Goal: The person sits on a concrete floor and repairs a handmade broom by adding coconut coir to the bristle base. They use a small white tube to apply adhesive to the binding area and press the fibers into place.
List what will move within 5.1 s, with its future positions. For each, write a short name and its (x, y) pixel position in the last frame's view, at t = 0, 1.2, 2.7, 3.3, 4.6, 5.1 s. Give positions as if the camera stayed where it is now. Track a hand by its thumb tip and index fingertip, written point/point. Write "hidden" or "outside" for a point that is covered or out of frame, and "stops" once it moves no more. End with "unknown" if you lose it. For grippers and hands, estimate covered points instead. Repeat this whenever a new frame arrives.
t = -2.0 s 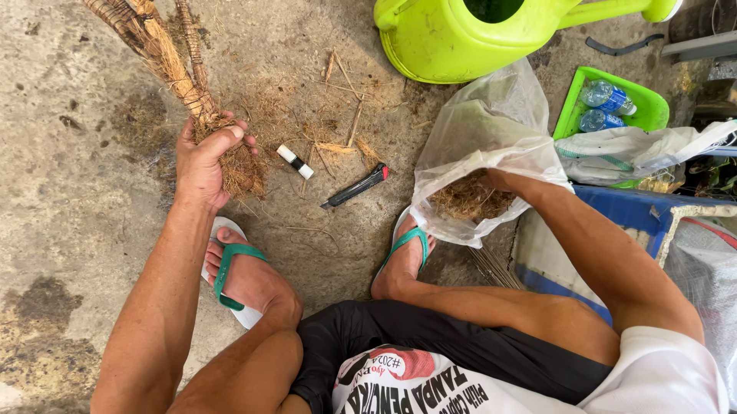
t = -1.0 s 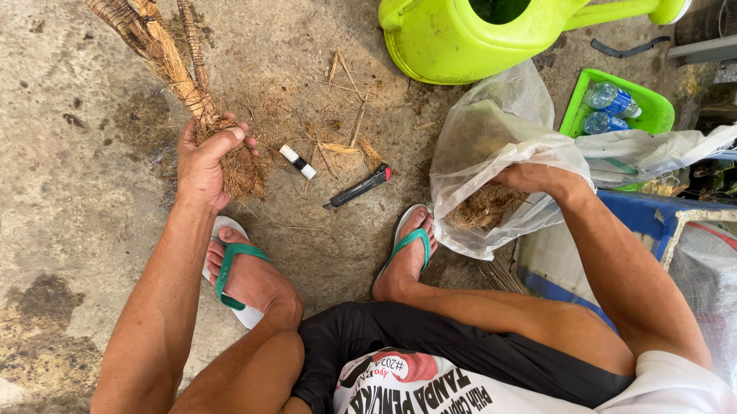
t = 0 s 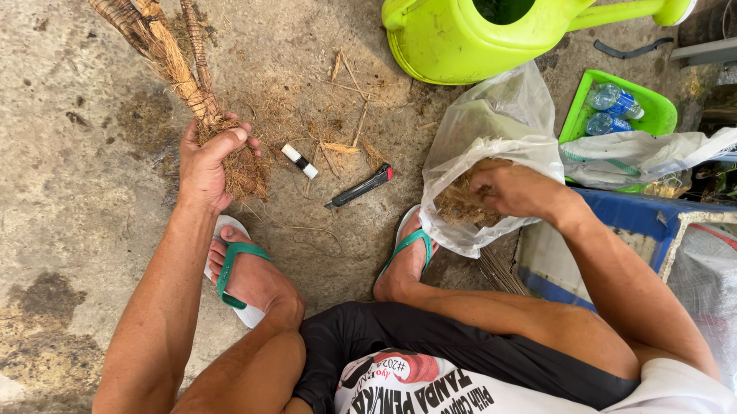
handmade broom (bound stalks with coir base): (193, 92) (202, 98) (248, 106) (253, 106) stops
clump of coconut coir: (470, 193) (422, 100) (279, 191) (282, 169) (262, 157) (288, 148)
clear plastic bag of coir: (492, 161) (473, 171) stops
left hand: (242, 135)/(228, 114) (245, 132)/(233, 112) (271, 155)/(267, 128) (274, 153)/(260, 130) (281, 172)/(263, 132) (283, 166)/(274, 130)
right hand: (488, 204)/(471, 189) (432, 117)/(433, 99) (303, 207)/(278, 192) (283, 181)/(274, 151) (283, 176)/(260, 129) (297, 162)/(302, 149)

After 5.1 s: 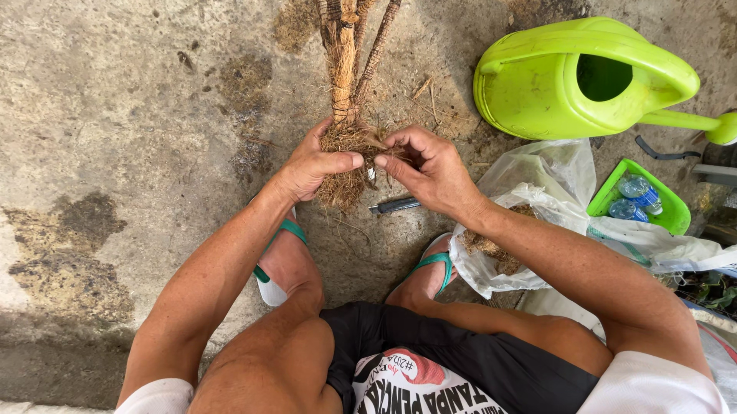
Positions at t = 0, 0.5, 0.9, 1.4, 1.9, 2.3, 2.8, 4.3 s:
left hand: (355, 161)/(346, 120) (356, 163)/(336, 123) (357, 164)/(337, 123) (357, 168)/(339, 128) (357, 171)/(364, 130) (358, 173)/(361, 131) (362, 171)/(360, 125) (368, 161)/(364, 121)
right hand: (380, 164)/(386, 151) (372, 177)/(387, 168) (376, 165)/(390, 155) (392, 175)/(388, 166) (385, 187)/(377, 176) (380, 172)/(394, 161) (381, 158)/(381, 141) (367, 142)/(370, 138)

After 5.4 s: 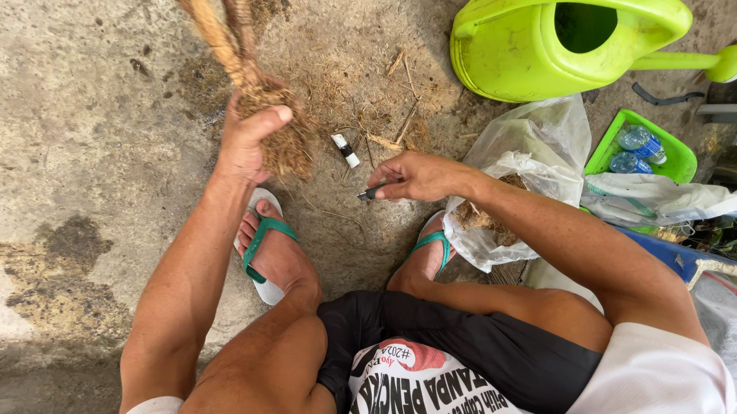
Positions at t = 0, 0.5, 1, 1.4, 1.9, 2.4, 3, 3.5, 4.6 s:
handmade broom (bound stalks with coir base): (244, 75) (158, 66) (145, 62) (169, 60) (189, 64) (126, 68) (128, 66) (170, 62) (184, 68)
left hand: (286, 115)/(276, 84) (206, 101)/(191, 74) (195, 100)/(182, 75) (223, 104)/(208, 68) (237, 116)/(231, 74) (179, 109)/(162, 71) (193, 110)/(179, 74) (234, 115)/(213, 80) (243, 113)/(220, 79)
right hand: (374, 197)/(369, 186) (457, 174)/(458, 192) (510, 221)/(520, 225) (479, 214)/(489, 192) (279, 158)/(274, 114) (308, 151)/(310, 155) (299, 167)/(294, 130) (220, 144)/(242, 83) (261, 133)/(258, 111)

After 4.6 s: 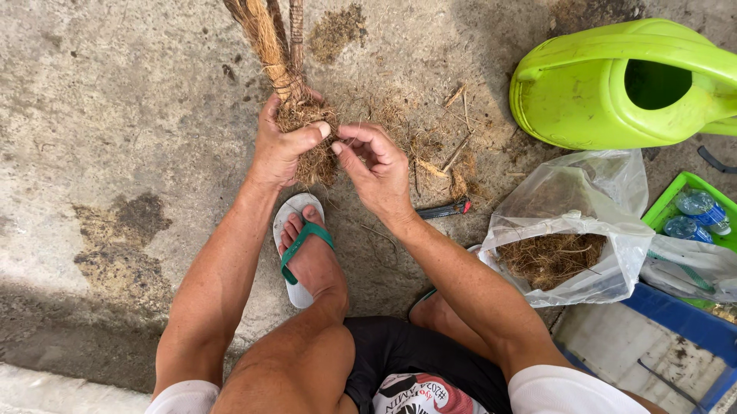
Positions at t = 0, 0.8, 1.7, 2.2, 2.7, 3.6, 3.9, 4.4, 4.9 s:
handmade broom (bound stalks with coir base): (282, 80) (279, 81) (306, 83) (300, 81) (324, 71) (342, 65) (310, 66) (289, 71) (272, 75)
left hand: (323, 128)/(310, 94) (329, 124)/(308, 94) (347, 151)/(330, 111) (337, 138)/(324, 103) (355, 119)/(339, 89) (354, 131)/(331, 100) (342, 123)/(307, 85) (332, 121)/(311, 80) (313, 119)/(297, 85)
right hand: (337, 149)/(339, 130) (331, 149)/(332, 138) (339, 139)/(334, 126) (340, 160)/(335, 136) (367, 131)/(369, 126) (367, 119)/(364, 113) (440, 77)/(439, 62) (337, 159)/(353, 94) (381, 170)/(388, 158)

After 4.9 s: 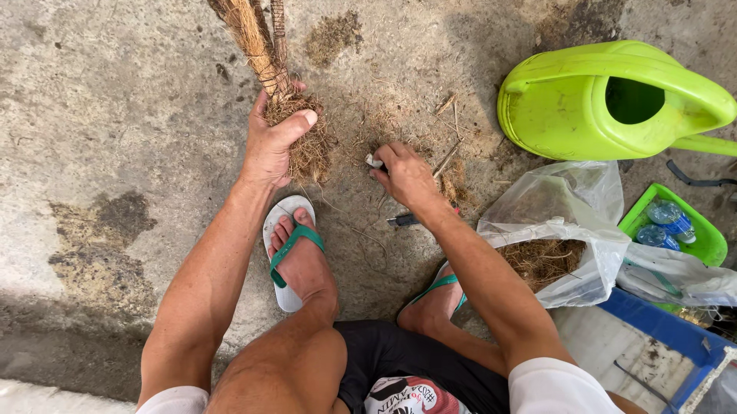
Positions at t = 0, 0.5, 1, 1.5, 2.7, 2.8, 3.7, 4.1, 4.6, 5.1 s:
handmade broom (bound stalks with coir base): (271, 75) (244, 63) (209, 53) (145, 35) (166, 11) (168, 15) (179, 29) (253, 47) (295, 40) (342, 71)
small white tube with black band: (375, 161) (378, 182) (377, 178) (486, 123) (330, 232) (322, 233) (314, 218) (383, 120) (362, 148) (376, 145)
left hand: (311, 120)/(295, 86) (284, 98)/(264, 64) (253, 84)/(234, 50) (194, 58)/(150, 29) (231, 37)/(169, 22) (228, 42)/(181, 20) (227, 54)/(235, 51) (303, 107)/(291, 63) (325, 92)/(296, 59) (342, 152)/(323, 103)
right hand: (373, 173)/(380, 161) (398, 166)/(394, 160) (375, 188)/(370, 175) (443, 134)/(451, 117) (314, 228)/(332, 222) (300, 230)/(326, 225) (286, 214)/(296, 233) (345, 124)/(360, 141) (330, 151)/(355, 165) (361, 153)/(379, 157)

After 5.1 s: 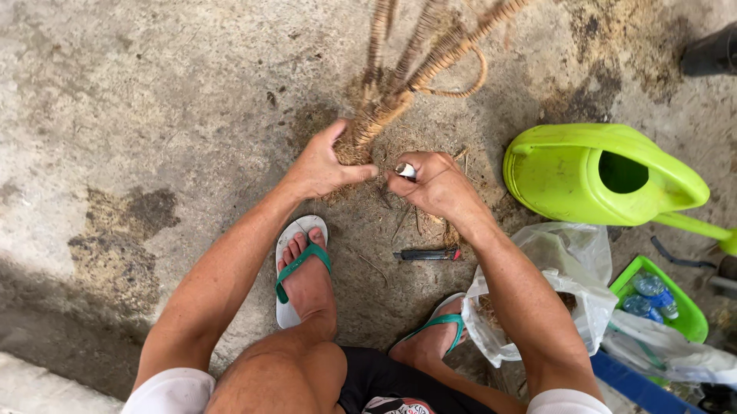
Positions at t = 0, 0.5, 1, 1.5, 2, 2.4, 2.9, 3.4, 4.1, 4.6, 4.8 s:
handmade broom (bound stalks with coir base): (386, 106) (413, 129) (390, 97) (424, 135) (418, 124) (417, 141) (459, 229) (468, 225) (426, 115) (456, 223) (446, 250)
small white tube with black band: (405, 171) (396, 182) (421, 170) (391, 196) (383, 246) (445, 242) (652, 58) (528, 110) (404, 279) (485, 154) (488, 144)
left hand: (373, 173)/(363, 129) (379, 189)/(380, 147) (366, 176)/(365, 124) (377, 183)/(376, 134) (355, 135)/(366, 99) (367, 135)/(382, 102) (404, 170)/(415, 163) (382, 213)/(416, 162) (355, 156)/(353, 114) (394, 185)/(399, 175) (388, 204)/(395, 194)
right hand: (391, 177)/(405, 183) (384, 180)/(400, 181) (397, 172)/(414, 185) (379, 191)/(383, 193) (361, 245)/(390, 241) (421, 233)/(454, 248) (579, 78)/(624, 84) (493, 118)/(513, 124) (411, 277)/(415, 270) (457, 161)/(484, 161) (461, 162)/(490, 155)

